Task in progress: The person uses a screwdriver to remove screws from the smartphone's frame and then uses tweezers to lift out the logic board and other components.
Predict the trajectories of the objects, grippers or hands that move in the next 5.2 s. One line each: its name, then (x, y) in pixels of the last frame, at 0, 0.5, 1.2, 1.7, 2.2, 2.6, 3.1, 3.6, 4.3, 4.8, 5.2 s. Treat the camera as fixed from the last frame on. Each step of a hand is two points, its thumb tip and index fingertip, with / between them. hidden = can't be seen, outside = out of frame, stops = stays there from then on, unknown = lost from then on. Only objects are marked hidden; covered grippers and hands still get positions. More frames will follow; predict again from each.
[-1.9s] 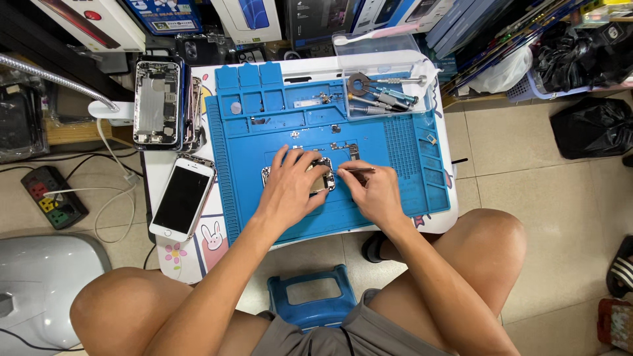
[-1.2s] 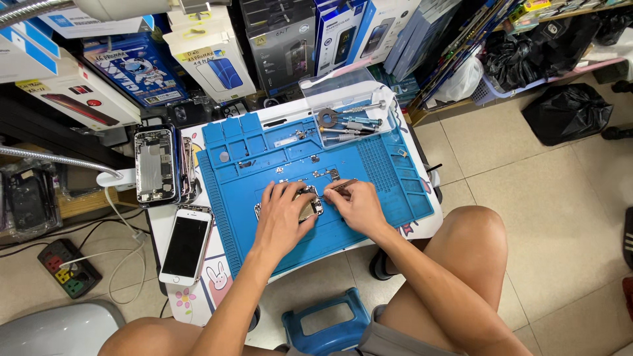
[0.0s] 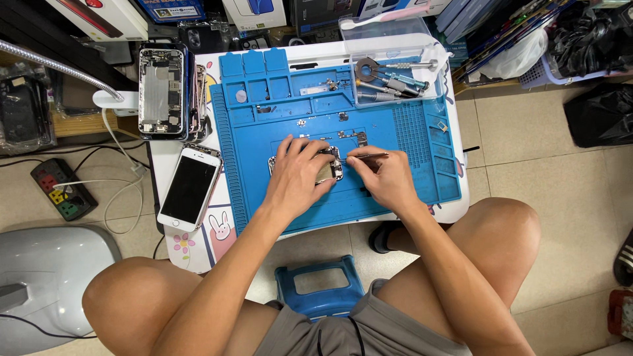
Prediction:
right hand: (354, 158)/(348, 158) (354, 158)/(348, 158) (351, 157)/(346, 159) (352, 156)/(349, 158) (351, 156)/(349, 160) (354, 154)/(361, 173) (353, 155)/(349, 159) (353, 154)/(354, 164) (354, 158)/(347, 159) stops

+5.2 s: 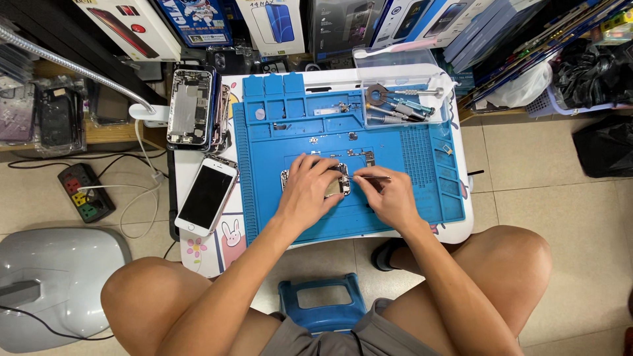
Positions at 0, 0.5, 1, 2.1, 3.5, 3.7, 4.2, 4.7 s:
metal tweezers: (372, 177) (372, 180) (373, 181) (375, 176) (372, 176) (372, 177) (380, 177) (427, 140)
right hand: (359, 176)/(352, 174) (359, 178)/(354, 178) (359, 177)/(353, 178) (359, 174)/(352, 177) (359, 174)/(353, 174) (359, 176)/(351, 175) (366, 175)/(361, 175) (436, 149)/(422, 134)

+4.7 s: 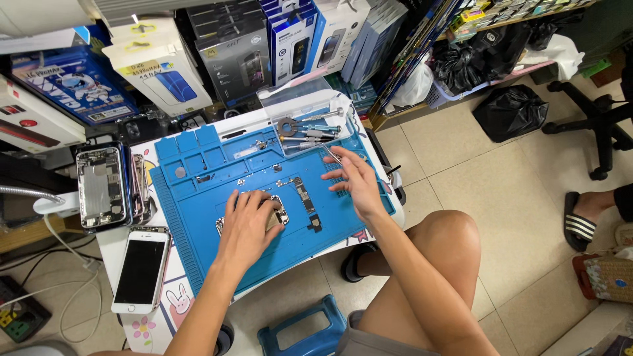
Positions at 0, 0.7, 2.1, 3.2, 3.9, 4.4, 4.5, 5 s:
metal tweezers: (332, 154) (329, 170) (312, 173) stops
grey precision screwdriver: (315, 133) (315, 133) (329, 150) (288, 196) (280, 203) stops
right hand: (345, 159)/(332, 149) (338, 183)/(331, 176) (325, 149)/(331, 145) (281, 197)/(284, 194) (278, 198)/(273, 194) (281, 199)/(274, 195) (276, 200)/(276, 194) (273, 200)/(271, 192)

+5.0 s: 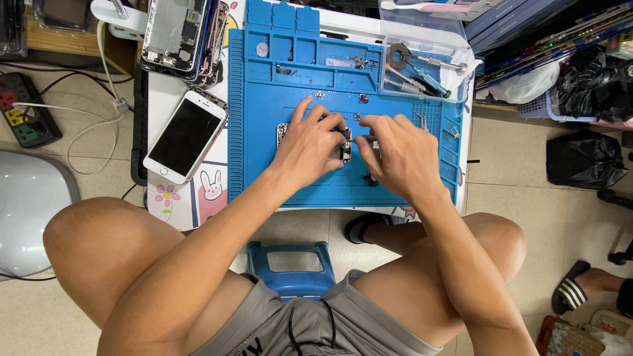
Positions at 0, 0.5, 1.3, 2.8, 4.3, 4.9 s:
grey precision screwdriver: (366, 139) (368, 138) (372, 137) (431, 75) (426, 82) (426, 82)
teal precision screwdriver: (428, 80) (428, 80) (428, 80) hidden (435, 132) (382, 138)
right hand: (361, 134)/(363, 124) (362, 140)/(364, 124) (364, 137)/(369, 123) (423, 80)/(427, 69) (417, 135)/(421, 138) (366, 139)/(366, 140)

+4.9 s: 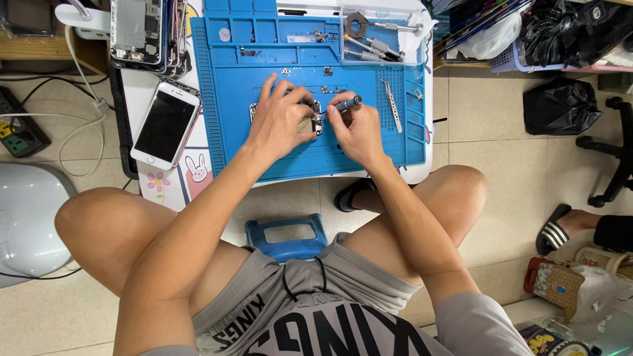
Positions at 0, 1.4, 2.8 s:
teal precision screwdriver: (346, 104) (365, 99) (381, 85)
left hand: (314, 137)/(310, 117) (330, 108)/(331, 100) (318, 118)/(319, 114)
right hand: (331, 107)/(331, 108) (359, 96)/(350, 101) (398, 89)/(399, 82)

